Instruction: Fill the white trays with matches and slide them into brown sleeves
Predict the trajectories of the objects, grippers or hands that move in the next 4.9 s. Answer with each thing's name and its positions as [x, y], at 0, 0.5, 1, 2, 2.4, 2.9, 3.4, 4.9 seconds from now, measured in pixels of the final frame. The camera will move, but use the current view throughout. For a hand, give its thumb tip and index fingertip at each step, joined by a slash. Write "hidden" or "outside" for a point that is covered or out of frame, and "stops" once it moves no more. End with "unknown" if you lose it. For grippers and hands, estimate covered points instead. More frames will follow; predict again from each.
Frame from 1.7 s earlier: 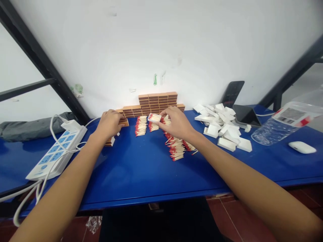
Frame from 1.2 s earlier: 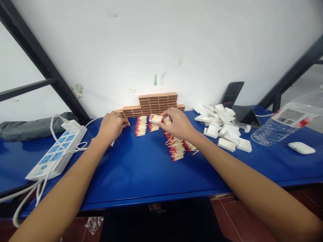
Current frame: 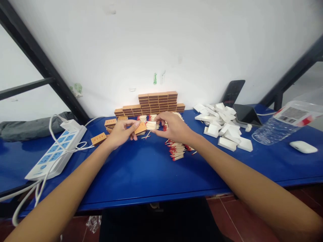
white tray filled with matches: [151, 126] [152, 127] [150, 129] [139, 125] [139, 125] [143, 129] [146, 130] [140, 124]
brown matchbox sleeve: [140, 128] [140, 129] [140, 129] [128, 125] [128, 126] [132, 129] [136, 131] [129, 125]
red-tipped match: [146, 136] [146, 136] [146, 136] [146, 136] [138, 150] [149, 128] [150, 125] hidden
left hand: [144, 123]/[142, 128] [143, 124]/[141, 131] [144, 125]/[142, 131] [136, 130]/[135, 124] [136, 131]/[135, 125] [142, 136]/[139, 127] [145, 136]/[142, 128] [139, 128]/[135, 123]
right hand: [153, 131]/[156, 125] [155, 133]/[155, 126] [154, 134]/[154, 127] [141, 142]/[143, 145] [139, 147]/[137, 150] [150, 127]/[151, 131] [151, 126]/[151, 129] [148, 136]/[148, 135]

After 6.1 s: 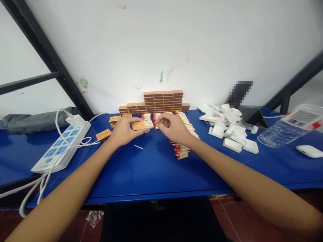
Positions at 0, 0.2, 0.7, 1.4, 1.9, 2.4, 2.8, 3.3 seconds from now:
brown matchbox sleeve: [138, 125] [134, 122] [136, 123] [142, 128] [142, 126] [144, 127] [103, 121] [102, 131]
red-tipped match: [138, 147] [138, 147] [135, 153] [158, 124] hidden hidden hidden hidden
left hand: [149, 129]/[145, 123] [143, 125]/[139, 119] [144, 127]/[141, 121] [151, 134]/[148, 125] [152, 129]/[149, 122] [150, 129]/[149, 119] [114, 128]/[109, 118] [112, 138]/[111, 128]
right hand: [159, 125]/[156, 125] [143, 148]/[145, 146] [136, 153]/[138, 153] [157, 124]/[158, 127] [153, 121]/[147, 124] [149, 128]/[143, 119] [153, 126]/[151, 120] [153, 126]/[152, 125]

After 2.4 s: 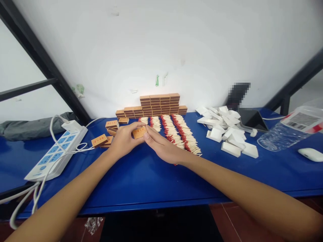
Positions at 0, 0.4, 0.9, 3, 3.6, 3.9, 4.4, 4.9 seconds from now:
brown matchbox sleeve: [139, 132] [98, 127] [97, 137] [116, 104] [109, 114] [109, 114] hidden hidden
brown matchbox: [99, 141] [99, 141] [99, 142] [119, 104] [109, 117] [109, 118] hidden hidden
left hand: [146, 134]/[145, 124] [108, 134]/[104, 124] [107, 144]/[106, 133] [120, 108]/[119, 103] [110, 120]/[111, 113] [111, 121]/[103, 119] [115, 117]/[103, 114] [127, 111]/[124, 107]
right hand: [143, 134]/[139, 124] [148, 132]/[146, 125] [148, 131]/[147, 130] [147, 137]/[150, 137] [148, 138]/[151, 139] stops

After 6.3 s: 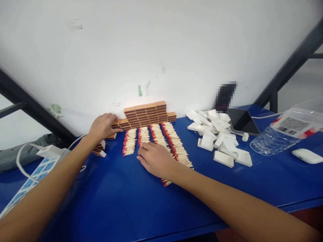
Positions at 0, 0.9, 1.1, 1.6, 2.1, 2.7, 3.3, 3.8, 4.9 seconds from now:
brown matchbox: hidden [116, 121] [115, 121] [114, 119] [113, 112] [120, 122] [121, 121] [122, 121] [124, 121]
left hand: [121, 129]/[116, 121] [121, 122]/[121, 119] [121, 121]/[121, 119] [118, 122]/[117, 118] [109, 113]/[107, 111] [123, 124]/[121, 120] [124, 125]/[121, 118] [125, 127]/[121, 117] [112, 129]/[108, 124]

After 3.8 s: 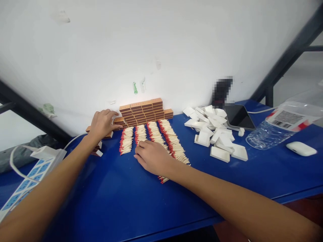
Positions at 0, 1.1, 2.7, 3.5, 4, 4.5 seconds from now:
brown matchbox: [93, 142] [93, 142] [93, 142] hidden hidden [78, 124]
left hand: [121, 126]/[117, 116] [108, 128]/[104, 123] [101, 133]/[87, 139] [111, 134]/[97, 137] unknown

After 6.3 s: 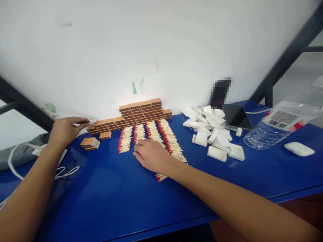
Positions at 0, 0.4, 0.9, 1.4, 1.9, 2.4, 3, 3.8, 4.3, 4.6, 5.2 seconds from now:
empty white tray: hidden hidden hidden [195, 116] [187, 118] [139, 148] [122, 168] [126, 167] [128, 167] stops
pinch of matches: hidden hidden hidden hidden hidden hidden hidden [142, 144] [130, 161] [128, 165] hidden
left hand: [90, 123]/[88, 123] [88, 127]/[86, 126] [94, 126]/[89, 127] [127, 149]/[125, 150] [118, 145]/[118, 145] [134, 166]/[127, 139] [122, 175]/[120, 169] [126, 176]/[125, 168] [127, 175]/[125, 168] stops
right hand: [135, 153]/[137, 154] [136, 152]/[138, 153] [137, 145]/[140, 148] [190, 118]/[192, 116] [190, 121]/[189, 119] [143, 145]/[140, 145] [145, 136]/[146, 139] [143, 144]/[144, 146] [133, 157]/[135, 161] [130, 165]/[131, 169] [143, 146]/[144, 148]

